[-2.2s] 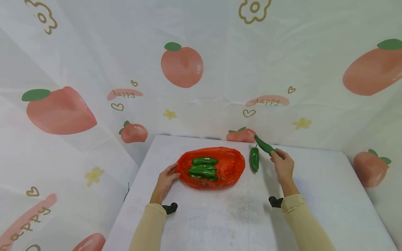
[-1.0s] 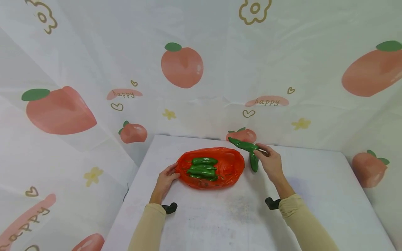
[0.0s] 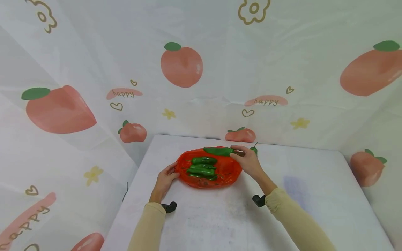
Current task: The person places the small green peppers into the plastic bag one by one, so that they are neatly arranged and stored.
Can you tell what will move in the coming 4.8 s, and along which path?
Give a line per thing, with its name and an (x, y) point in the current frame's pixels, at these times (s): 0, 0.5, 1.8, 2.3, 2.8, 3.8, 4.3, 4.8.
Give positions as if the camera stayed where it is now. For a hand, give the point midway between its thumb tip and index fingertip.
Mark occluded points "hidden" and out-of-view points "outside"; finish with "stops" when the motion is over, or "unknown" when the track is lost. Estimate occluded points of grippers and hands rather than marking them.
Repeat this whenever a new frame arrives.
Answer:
small green pepper with pointed tip: (219, 151) (210, 157) (200, 161) stops
right hand: (229, 151) (219, 154) (207, 160) (207, 163) (205, 163) (209, 157) (220, 154) (232, 153)

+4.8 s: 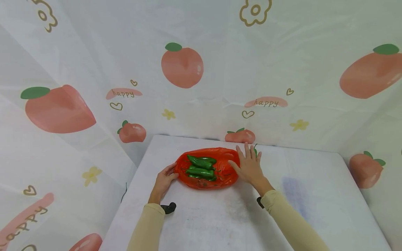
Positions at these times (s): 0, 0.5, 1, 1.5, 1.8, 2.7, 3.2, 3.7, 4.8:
small green pepper with long stem: (253, 159) (253, 159) (253, 159) (253, 159) (253, 159) (254, 158) (259, 158) (260, 154) (251, 149)
right hand: (232, 154) (242, 157) (248, 160) (250, 162) (251, 163) (256, 164) (263, 162) (266, 158) (257, 151)

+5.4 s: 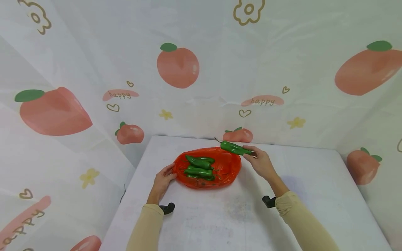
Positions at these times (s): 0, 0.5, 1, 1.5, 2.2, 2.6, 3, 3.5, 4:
small green pepper with long stem: (236, 149) (223, 150) (214, 157) (205, 163) (197, 163) stops
right hand: (243, 151) (230, 152) (220, 158) (212, 163) (203, 163) (202, 163) (203, 164) (203, 164) (210, 164)

